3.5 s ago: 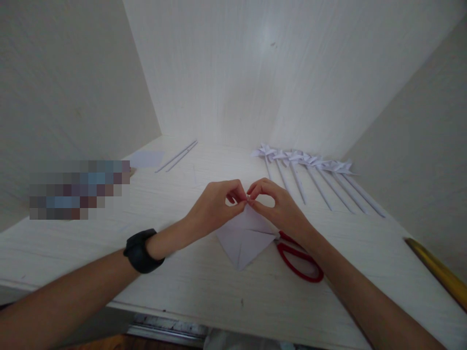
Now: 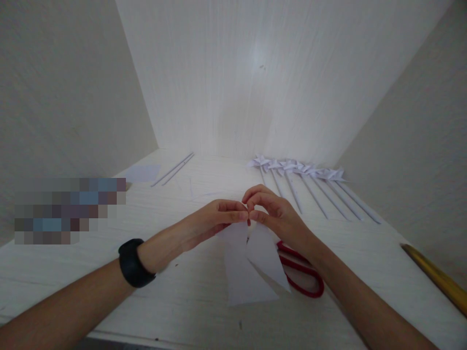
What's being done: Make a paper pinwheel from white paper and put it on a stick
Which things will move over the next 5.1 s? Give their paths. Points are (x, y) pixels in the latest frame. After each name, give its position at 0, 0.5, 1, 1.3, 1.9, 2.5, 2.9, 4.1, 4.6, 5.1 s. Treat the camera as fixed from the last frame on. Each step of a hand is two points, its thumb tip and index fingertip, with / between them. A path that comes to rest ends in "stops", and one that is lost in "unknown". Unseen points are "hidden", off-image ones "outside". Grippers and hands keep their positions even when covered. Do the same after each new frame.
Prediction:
white paper square with diagonal slits: (250, 257) (247, 247) (247, 245) (248, 246) (248, 248) (240, 243) (220, 235) (222, 212) (220, 222) (220, 224)
red-handled scissors: (286, 257) (286, 257) (286, 257) (286, 257) (286, 257) (286, 257) (286, 257) (287, 178) (261, 202) (260, 204)
left hand: (250, 216)/(251, 219) (251, 210)/(246, 213) (253, 210)/(246, 211) (253, 209)/(245, 210) (253, 210)/(245, 212) (253, 210)/(247, 209) (246, 203)/(242, 202) (236, 187)/(234, 190) (239, 191)/(236, 194) (240, 194)/(238, 197)
right hand: (246, 213)/(248, 217) (249, 209)/(250, 211) (248, 208)/(251, 209) (248, 208)/(251, 210) (249, 210)/(251, 211) (248, 207)/(251, 208) (253, 196)/(253, 202) (287, 177)/(279, 186) (249, 212)/(260, 199) (249, 212)/(265, 199)

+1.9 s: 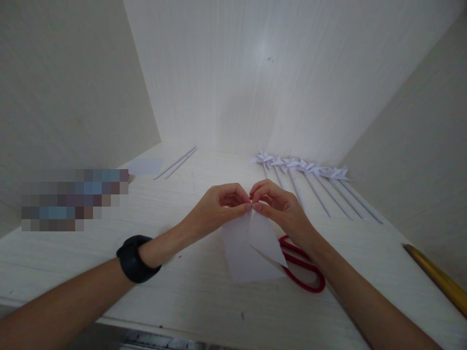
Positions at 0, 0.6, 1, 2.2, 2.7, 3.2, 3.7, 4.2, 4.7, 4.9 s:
white paper square with diagonal slits: (251, 243) (243, 238) (223, 229) (226, 207) (224, 217) stops
red-handled scissors: (287, 253) (287, 253) (287, 253) (293, 174) (266, 198) (265, 200) (261, 206) (264, 208) (265, 204) (265, 205)
left hand: (257, 206)/(248, 208) (257, 207)/(251, 205) (250, 198)/(246, 198) (240, 183)/(238, 186) (243, 186)/(240, 190) stops
right hand: (253, 206)/(255, 207) (252, 203)/(254, 204) (257, 193)/(257, 198) (293, 174)/(284, 183) (252, 208)/(264, 195) (253, 208)/(269, 196) (253, 202)/(257, 212) (251, 204)/(258, 221) (250, 208)/(263, 211) (255, 197)/(264, 213)

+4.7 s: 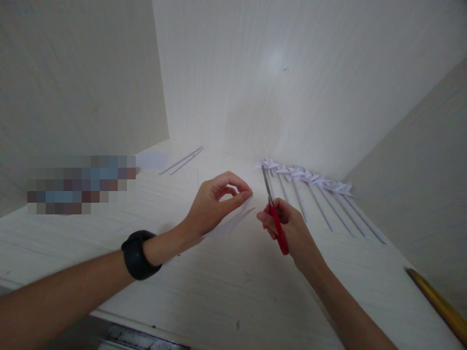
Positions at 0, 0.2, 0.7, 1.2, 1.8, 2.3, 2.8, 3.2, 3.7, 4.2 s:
white paper square with diagonal slits: (229, 222) (229, 223) (230, 222) (231, 222) (231, 225) (231, 226) (229, 227) (231, 225) (229, 224) (243, 232)
left hand: (252, 193)/(249, 195) (252, 194)/(249, 197) (254, 194)/(249, 196) (255, 197)/(253, 198) (256, 199)/(253, 200) (257, 200)/(253, 201) (259, 200)/(253, 202) (257, 201)/(252, 202) stops
right hand: (255, 213)/(267, 217) (261, 202)/(268, 220) (253, 218)/(256, 214) (253, 220)/(262, 219) (261, 219)/(268, 219) (260, 219)/(268, 222) (259, 219)/(271, 225) (261, 212)/(273, 221) (261, 204)/(263, 212) (268, 201)/(263, 209)

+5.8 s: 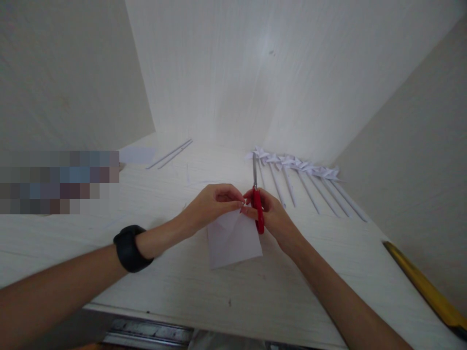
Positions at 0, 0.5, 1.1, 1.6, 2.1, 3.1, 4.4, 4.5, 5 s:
white paper square with diagonal slits: (234, 233) (237, 234) (236, 236) (242, 237) (236, 229) (238, 216) (236, 235) (236, 232) (233, 239)
red-handled scissors: (257, 196) (257, 196) (259, 198) (262, 198) (262, 196) (270, 192) (260, 199) (258, 198) (261, 195)
left hand: (245, 204)/(244, 204) (247, 204)/(243, 205) (246, 202)/(243, 206) (246, 209)/(246, 202) (243, 215)/(243, 208) (241, 199)/(240, 192) (242, 209)/(240, 207) (242, 211)/(240, 208) (243, 220)/(240, 219)
right hand: (239, 209)/(245, 199) (240, 208)/(246, 199) (243, 208)/(245, 202) (246, 207)/(246, 201) (246, 203)/(248, 199) (253, 199)/(258, 194) (245, 206)/(248, 199) stops

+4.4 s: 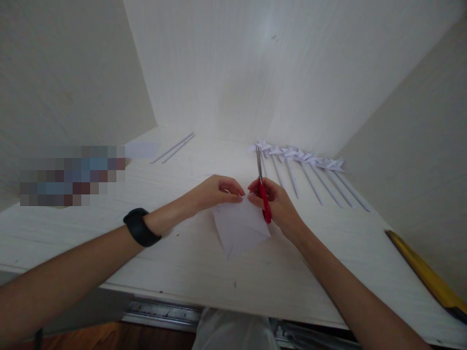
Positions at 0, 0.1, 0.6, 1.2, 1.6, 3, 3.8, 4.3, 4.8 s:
white paper square with diagonal slits: (239, 224) (240, 222) (237, 228) (226, 248) (226, 242) (225, 239) (228, 231) (232, 228) (230, 227)
red-handled scissors: (263, 190) (260, 189) (263, 186) (257, 198) (257, 199) (256, 198) (259, 193) (262, 191) (262, 190)
left hand: (245, 200)/(243, 197) (245, 202)/(243, 199) (246, 210)/(243, 209) (240, 220)/(241, 222) (239, 218)/(241, 221) (244, 216)/(242, 216) (246, 209)/(242, 210) (247, 206)/(244, 207) (247, 205)/(245, 205)
right hand: (248, 196)/(251, 190) (246, 198)/(249, 191) (248, 197)/(249, 193) (248, 216)/(248, 209) (250, 217)/(247, 211) (246, 217)/(248, 207) (248, 210)/(248, 202) (249, 207)/(249, 199) (249, 204)/(250, 197)

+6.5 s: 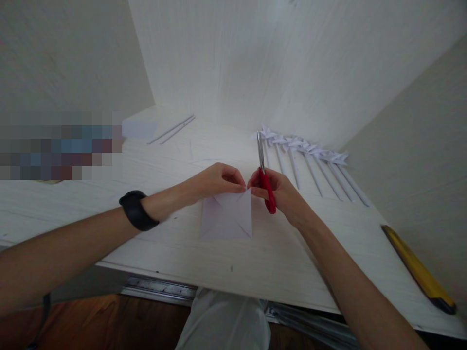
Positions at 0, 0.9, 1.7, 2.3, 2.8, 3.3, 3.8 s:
white paper square with diagonal slits: (227, 213) (233, 208) (240, 214) (244, 220) (240, 221) (239, 219) (243, 226)
red-handled scissors: (264, 178) (265, 178) (268, 183) (278, 171) (274, 173) (271, 173) (272, 177)
right hand: (248, 192)/(253, 185) (251, 189)/(253, 178) (251, 191)/(255, 181) (256, 183)/(261, 174) (253, 184)/(259, 178) (252, 187)/(257, 179) (249, 192)/(256, 180)

